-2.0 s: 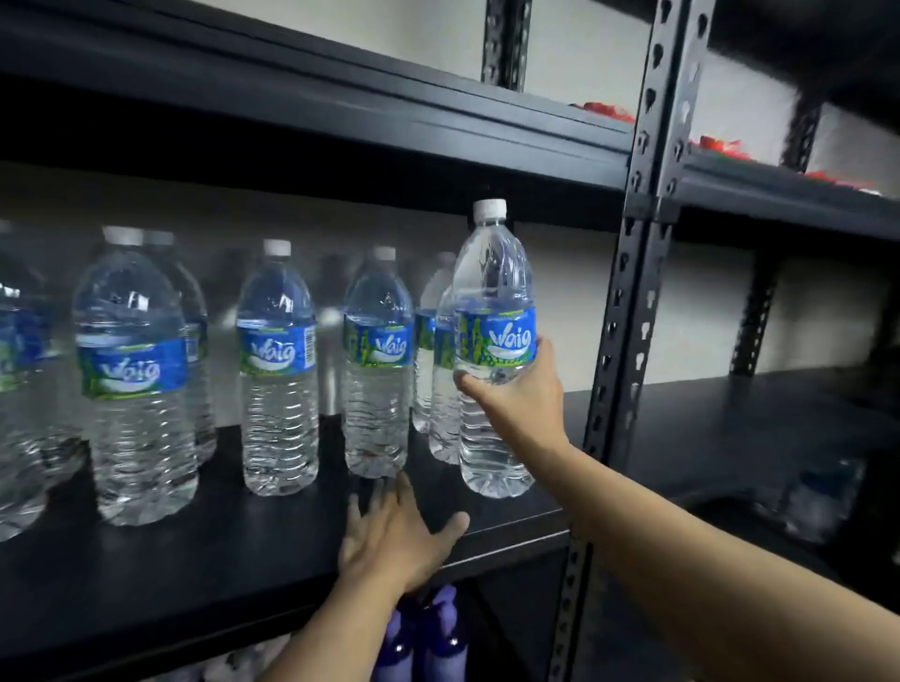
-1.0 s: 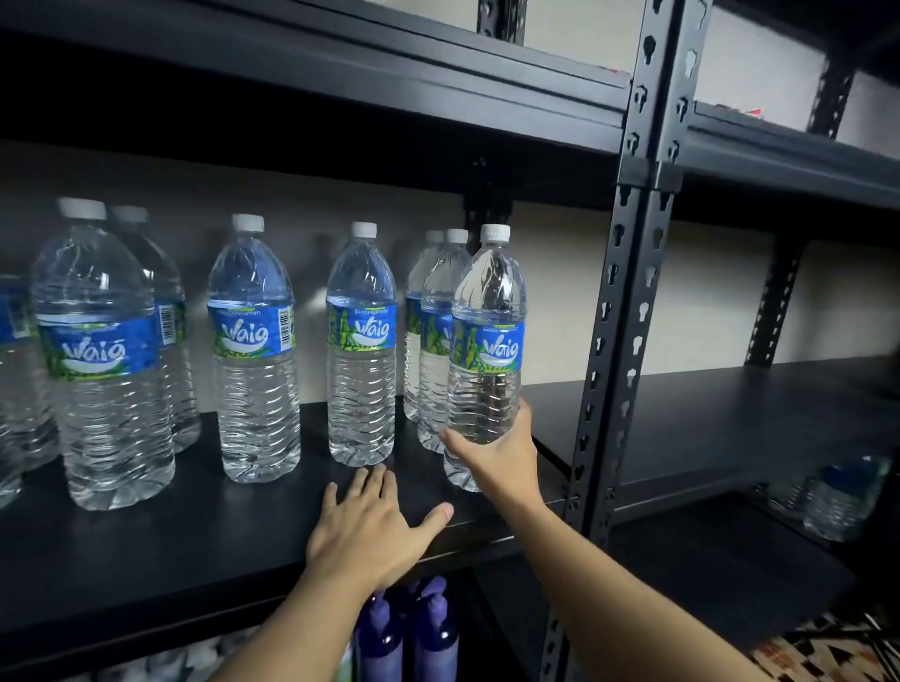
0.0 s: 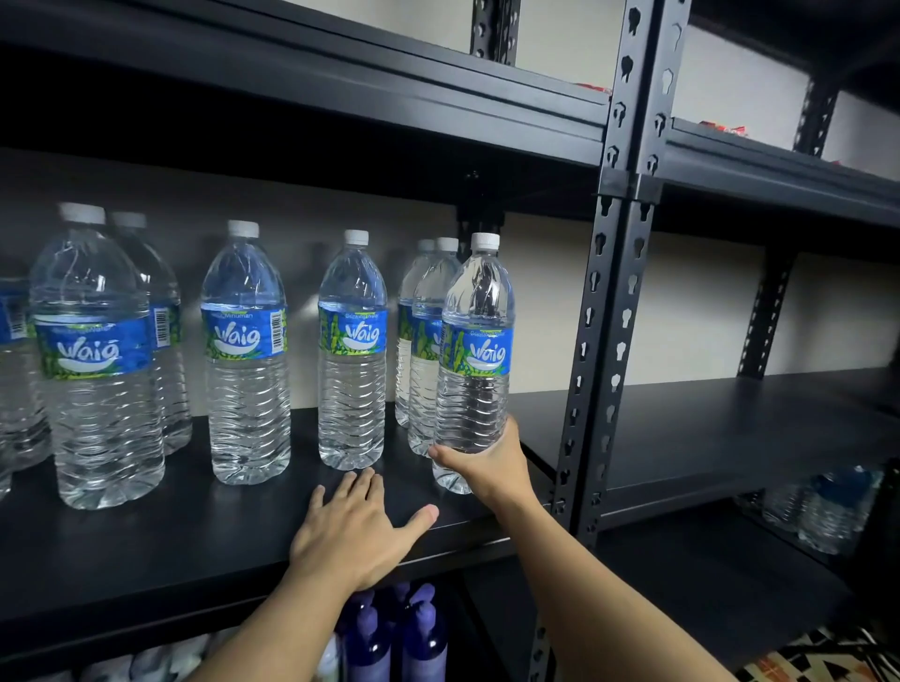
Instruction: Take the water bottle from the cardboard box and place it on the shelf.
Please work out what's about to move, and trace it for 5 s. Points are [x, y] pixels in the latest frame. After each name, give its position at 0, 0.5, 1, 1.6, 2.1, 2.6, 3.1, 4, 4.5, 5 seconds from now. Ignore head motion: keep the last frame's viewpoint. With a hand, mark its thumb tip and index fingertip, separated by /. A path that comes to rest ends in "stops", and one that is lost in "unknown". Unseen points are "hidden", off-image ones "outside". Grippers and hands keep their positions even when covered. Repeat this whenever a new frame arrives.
left hand: [431, 507]/[374, 465] [431, 507]/[375, 466] [431, 507]/[374, 466] [420, 500]/[383, 466] [203, 614]/[203, 569] unknown
right hand: [423, 453]/[471, 417] [427, 454]/[478, 418] [432, 452]/[480, 417] [429, 439]/[513, 389] [385, 549]/[423, 494] unknown

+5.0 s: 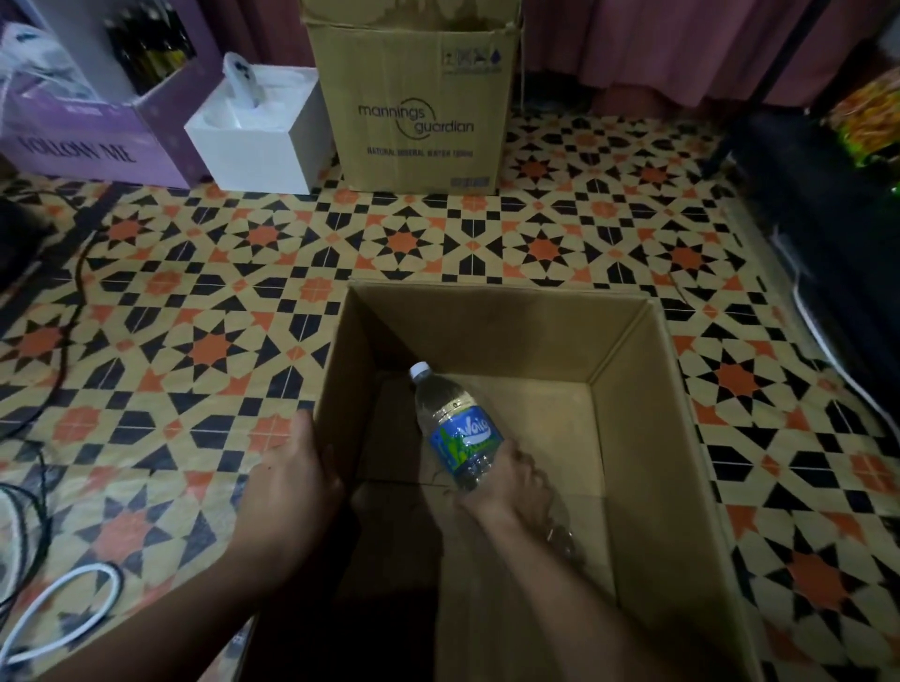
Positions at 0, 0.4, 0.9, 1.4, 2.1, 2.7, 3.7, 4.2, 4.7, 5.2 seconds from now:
clear water bottle with blue label: [481, 461] [511, 511] outside hidden hidden hidden hidden hidden hidden hidden
left hand: [332, 462]/[322, 416] [330, 469]/[314, 413] [436, 438]/[373, 369] unknown
right hand: [456, 490]/[505, 452] [477, 525]/[536, 496] [744, 608]/[891, 543] unknown

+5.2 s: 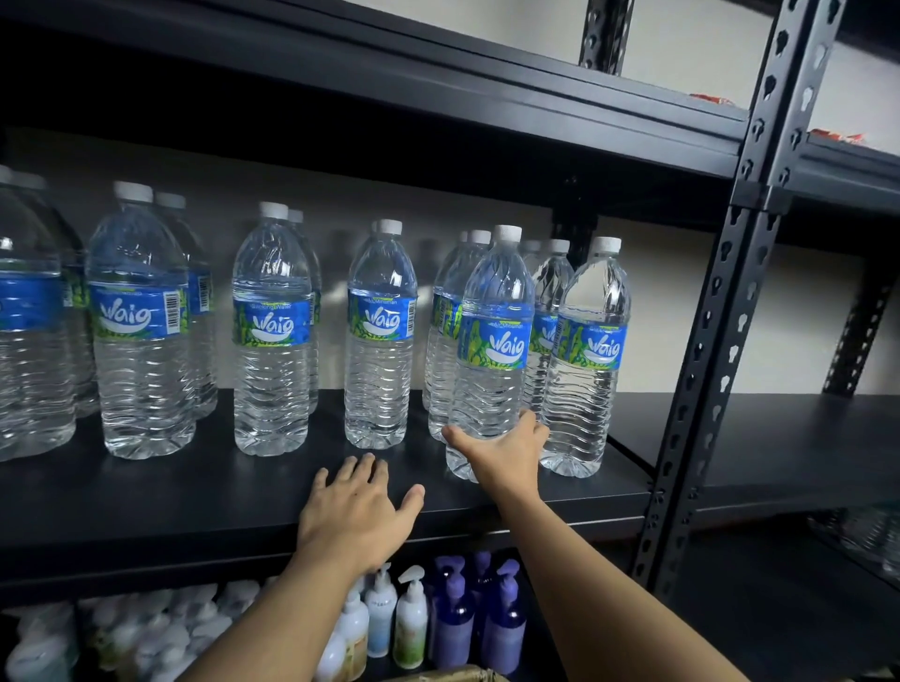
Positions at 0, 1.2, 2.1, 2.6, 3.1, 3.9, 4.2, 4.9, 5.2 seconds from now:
clear water bottle with blue label: hidden outside outside outside outside outside outside [358, 457] [168, 373]
clear water bottle with blue label: hidden outside outside outside outside outside outside [531, 471] [398, 358]
left hand: [418, 482]/[382, 451] [658, 649]/[637, 615] outside outside outside outside outside [441, 455]/[321, 427] [299, 398]/[182, 376]
right hand: [444, 429]/[516, 408] outside/[764, 659] outside outside outside outside outside [412, 452]/[504, 401] [351, 367]/[433, 339]

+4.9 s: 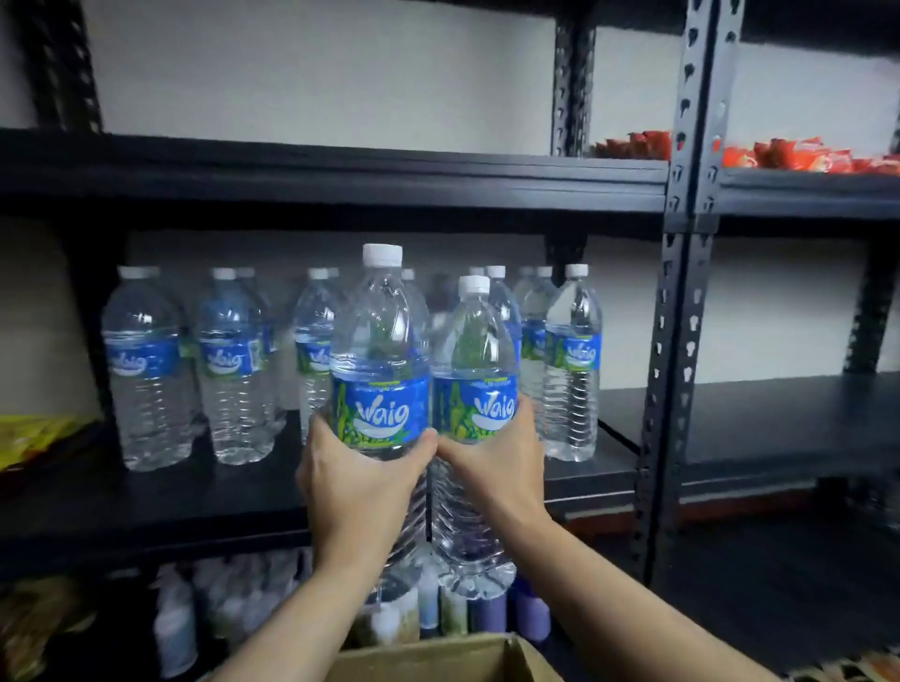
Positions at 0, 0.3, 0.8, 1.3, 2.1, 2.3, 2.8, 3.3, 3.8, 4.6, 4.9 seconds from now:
clear water bottle with blue label: [381, 429] [283, 395] [284, 387] [287, 386] [298, 380] [304, 376] [320, 378] [331, 376] [329, 375] [319, 376] [317, 375]
clear water bottle with blue label: [474, 433] [410, 379] [396, 372] [402, 370] stops
left hand: [436, 435]/[364, 422] [350, 406]/[280, 398] [343, 396]/[281, 382] [343, 396]/[282, 383] [349, 386]/[290, 375] [351, 382]/[291, 371] [364, 384]/[306, 378] [369, 379]/[315, 373] [367, 423]/[294, 404] [354, 436]/[314, 420] [350, 437]/[310, 419]
right hand: [422, 436]/[485, 400] [382, 384]/[438, 360] [372, 380]/[424, 354] [373, 381]/[430, 351] [374, 379]/[441, 348] [374, 386]/[441, 347] [389, 471]/[434, 452] [390, 467]/[433, 450] [391, 468]/[434, 455] stops

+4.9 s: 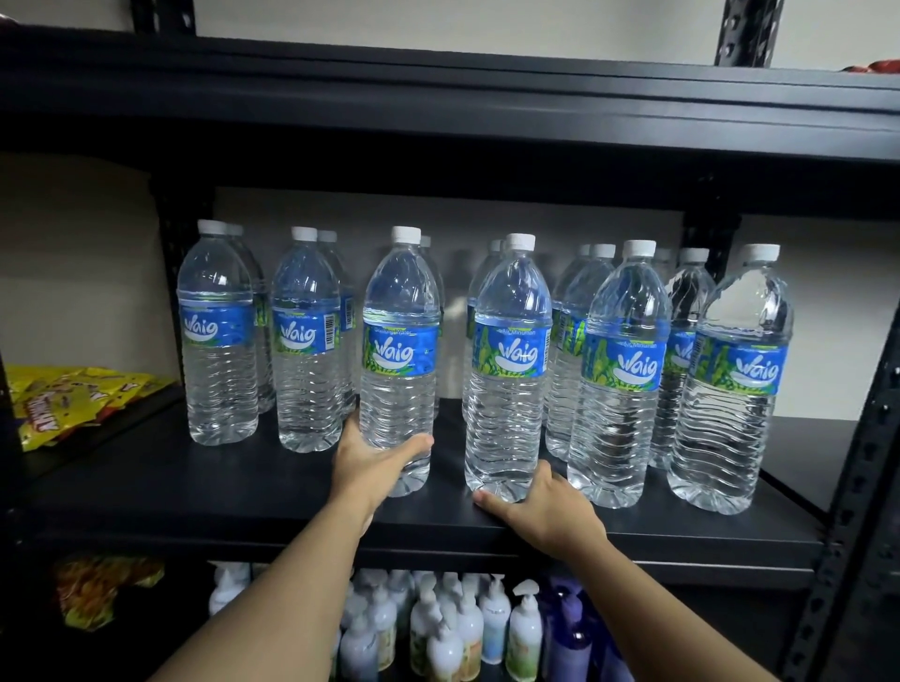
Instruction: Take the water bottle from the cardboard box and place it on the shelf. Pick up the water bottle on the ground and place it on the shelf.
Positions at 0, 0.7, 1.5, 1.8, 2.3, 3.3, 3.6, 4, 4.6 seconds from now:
left hand: [432, 442]/[385, 413] [440, 432]/[356, 407] [457, 519]/[423, 487] outside/[695, 665] outside outside outside outside outside
right hand: [475, 490]/[528, 479] [474, 491]/[528, 478] [585, 583]/[601, 515] outside outside outside outside unknown

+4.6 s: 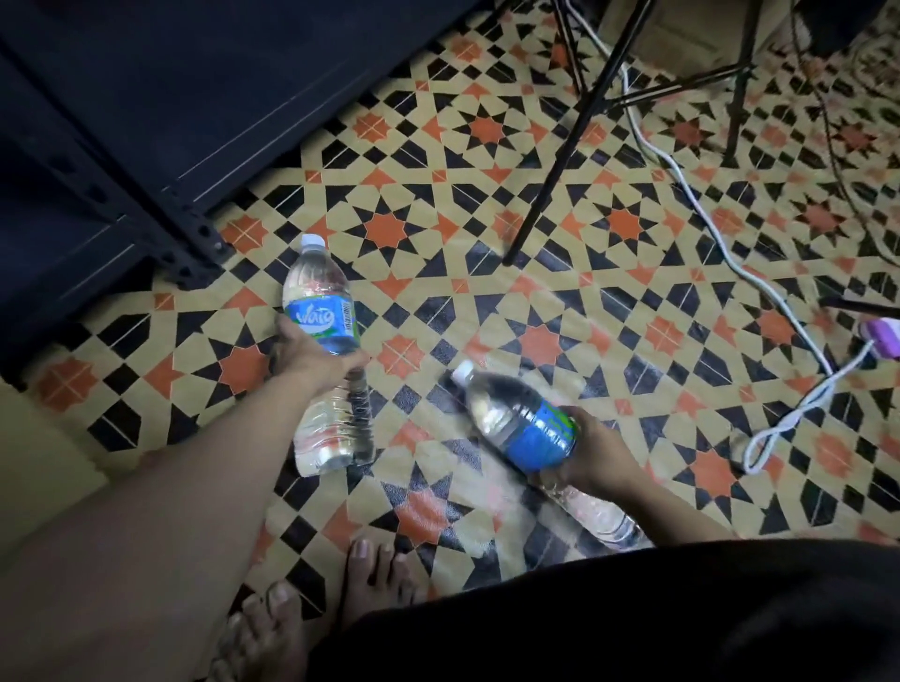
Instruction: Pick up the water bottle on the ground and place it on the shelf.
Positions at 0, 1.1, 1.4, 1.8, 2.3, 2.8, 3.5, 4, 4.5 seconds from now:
clear water bottle with blue label: [325, 354] [369, 420] [322, 374] hidden hidden hidden hidden hidden hidden
clear water bottle with blue label: [551, 450] [493, 427] [488, 389] hidden hidden hidden hidden hidden hidden
left hand: [365, 357]/[278, 315] [409, 413]/[358, 403] [370, 375]/[326, 375] unknown
right hand: [532, 481]/[551, 420] [466, 444]/[517, 423] [439, 417]/[501, 382] [79, 234]/[328, 65] unknown

